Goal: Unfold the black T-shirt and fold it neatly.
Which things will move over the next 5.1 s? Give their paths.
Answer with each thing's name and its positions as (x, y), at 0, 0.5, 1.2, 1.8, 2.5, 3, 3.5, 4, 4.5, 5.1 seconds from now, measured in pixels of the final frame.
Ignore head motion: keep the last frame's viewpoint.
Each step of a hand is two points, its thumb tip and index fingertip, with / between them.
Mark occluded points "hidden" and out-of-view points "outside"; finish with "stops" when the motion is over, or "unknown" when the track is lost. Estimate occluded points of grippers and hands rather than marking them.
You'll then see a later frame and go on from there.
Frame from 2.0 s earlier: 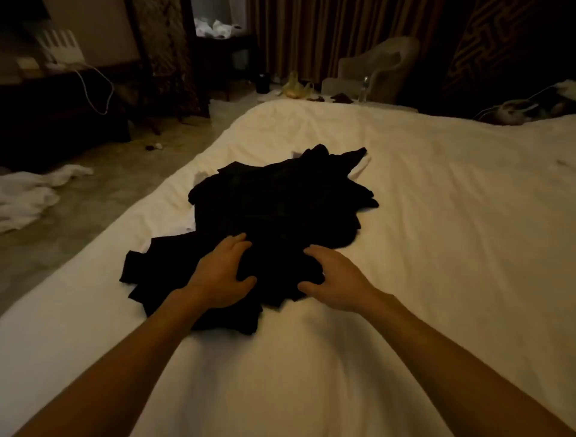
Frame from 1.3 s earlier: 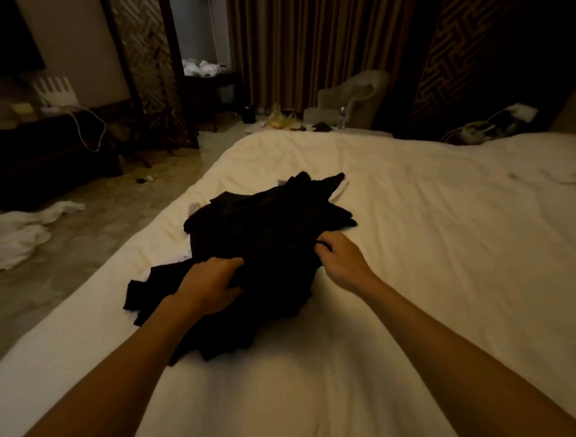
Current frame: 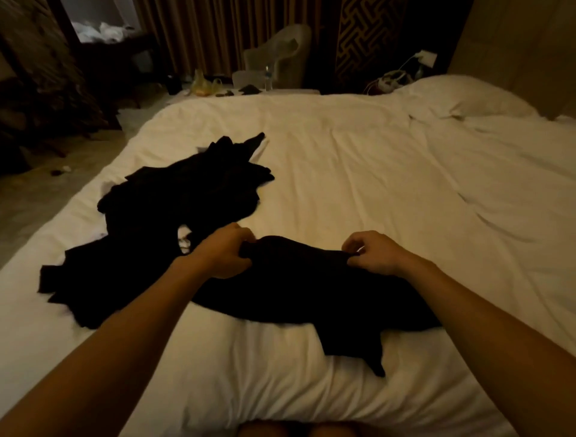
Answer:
black T-shirt with colorful horse print: (311, 290) (330, 287) (306, 285) (276, 287) (272, 303) (281, 285) (293, 285) (342, 338) hidden (344, 331)
left hand: (250, 262)/(252, 240) (292, 274)/(297, 269) (240, 221)/(225, 215) (213, 229)/(204, 219) (243, 259)/(245, 261) (236, 223)/(237, 217) (197, 133)/(207, 126) outside unknown
right hand: (348, 263)/(343, 252) (382, 281)/(381, 286) (390, 237)/(396, 221) (345, 227)/(351, 230) (331, 274)/(332, 263) (356, 211)/(349, 215) (413, 138)/(414, 155) outside unknown

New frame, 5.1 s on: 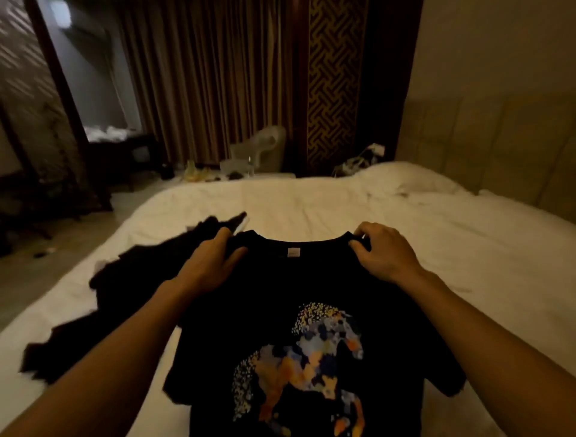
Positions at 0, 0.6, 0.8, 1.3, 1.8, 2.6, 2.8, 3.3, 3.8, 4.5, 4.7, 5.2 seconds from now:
black T-shirt with colorful horse print: (304, 369) (296, 352) (296, 336) (297, 339) (298, 337) (301, 331) (298, 337) (299, 338) (294, 350) (298, 341) (297, 332) (287, 326)
left hand: (244, 249)/(233, 246) (261, 266)/(255, 264) (263, 254)/(257, 250) (274, 263)/(263, 250) (368, 300)/(364, 285) (375, 288)/(372, 278) (365, 293)/(357, 280) (351, 284)/(346, 273) (237, 302)/(236, 297) (202, 302)/(212, 294) (190, 294)/(198, 289) (187, 303)/(192, 289)
right hand: (350, 240)/(354, 240) (328, 261)/(330, 261) (323, 250)/(326, 249) (333, 261)/(337, 256) (390, 295)/(400, 298) (389, 283)/(393, 279) (379, 295)/(387, 287) (379, 296)/(387, 280) (276, 299)/(276, 285) (227, 313)/(231, 302) (223, 306)/(223, 294) (212, 295)/(209, 293)

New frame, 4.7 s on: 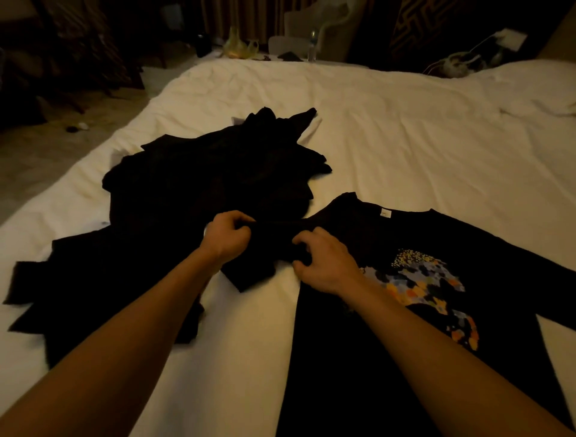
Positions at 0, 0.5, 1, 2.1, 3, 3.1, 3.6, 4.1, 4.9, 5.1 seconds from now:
black T-shirt with colorful horse print: (414, 329) (398, 316) (386, 301) (406, 329) (408, 375) (407, 377) (403, 384) (404, 392) (397, 375) (394, 372)
left hand: (242, 229)/(254, 222) (238, 241)/(246, 221) (228, 214)/(223, 208) (278, 233)/(261, 203) outside outside outside outside outside outside
right hand: (294, 259)/(293, 239) (275, 235)/(269, 230) (257, 212)/(257, 183) (301, 236)/(315, 208) outside outside outside outside outside outside

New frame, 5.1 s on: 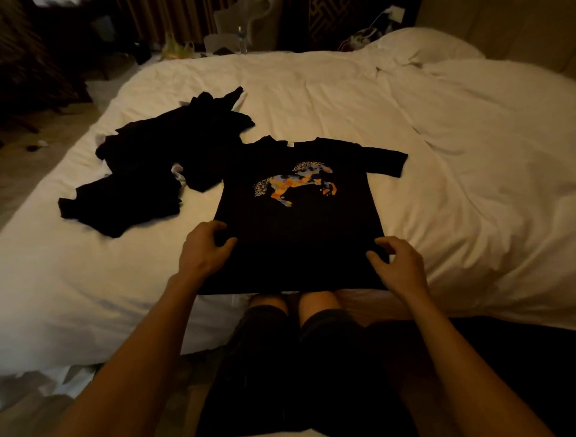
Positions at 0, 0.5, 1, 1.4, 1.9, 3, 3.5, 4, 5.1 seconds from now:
black T-shirt with colorful horse print: (295, 216) (295, 216) (292, 209) (296, 201) (306, 184) (298, 203) (298, 203) (298, 198) (294, 195)
left hand: (235, 239)/(224, 225) (323, 176)/(319, 168) (389, 151)/(388, 147) (395, 152)/(399, 148) (375, 121)/(376, 121) (318, 153)/(317, 143) (214, 146)/(214, 141) (193, 155)/(190, 149) (237, 112)/(237, 111)
right hand: (370, 253)/(375, 242) (393, 194)/(397, 188) (399, 169)/(405, 183) (395, 171)/(401, 177) (386, 142)/(391, 146) (322, 156)/(335, 147) (233, 159)/(236, 148) (194, 176)/(195, 169) (242, 135)/(243, 139)

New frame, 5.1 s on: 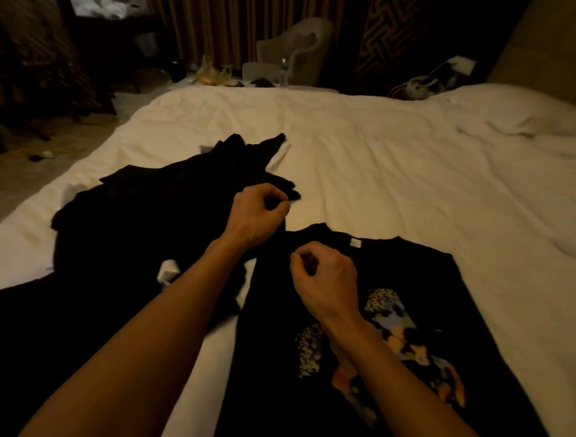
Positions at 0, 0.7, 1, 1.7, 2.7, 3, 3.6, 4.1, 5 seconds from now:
black T-shirt with colorful horse print: (364, 351) (368, 360) (368, 356) (352, 366) (352, 366) (352, 365) (367, 397) outside outside
left hand: (287, 200)/(287, 198) (307, 216)/(306, 212) (311, 212)/(310, 207) (329, 271)/(322, 247) outside/(311, 398) outside outside outside outside
right hand: (294, 253)/(294, 259) (304, 278)/(309, 278) (318, 275)/(332, 281) (340, 294)/(345, 275) outside outside outside outside outside

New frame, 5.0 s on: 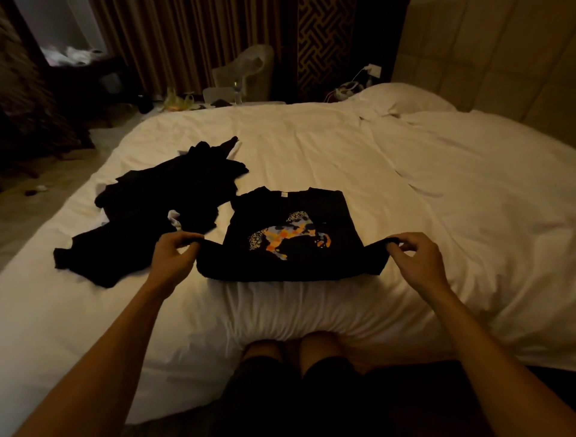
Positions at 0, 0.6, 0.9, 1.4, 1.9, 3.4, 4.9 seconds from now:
black T-shirt with colorful horse print: (290, 241) (292, 235) (292, 232) (292, 233) (292, 217) (299, 246) (293, 246)
left hand: (198, 242)/(205, 236) (218, 203)/(217, 201) (229, 191)/(228, 194) (237, 188)/(232, 189) (233, 212)/(224, 218) (221, 286)/(218, 286) (230, 223)/(227, 226)
right hand: (390, 244)/(389, 239) (371, 201)/(371, 204) (359, 189)/(360, 194) (346, 186)/(350, 192) (354, 211)/(357, 217) (386, 269)/(388, 269) (223, 274)/(229, 270)

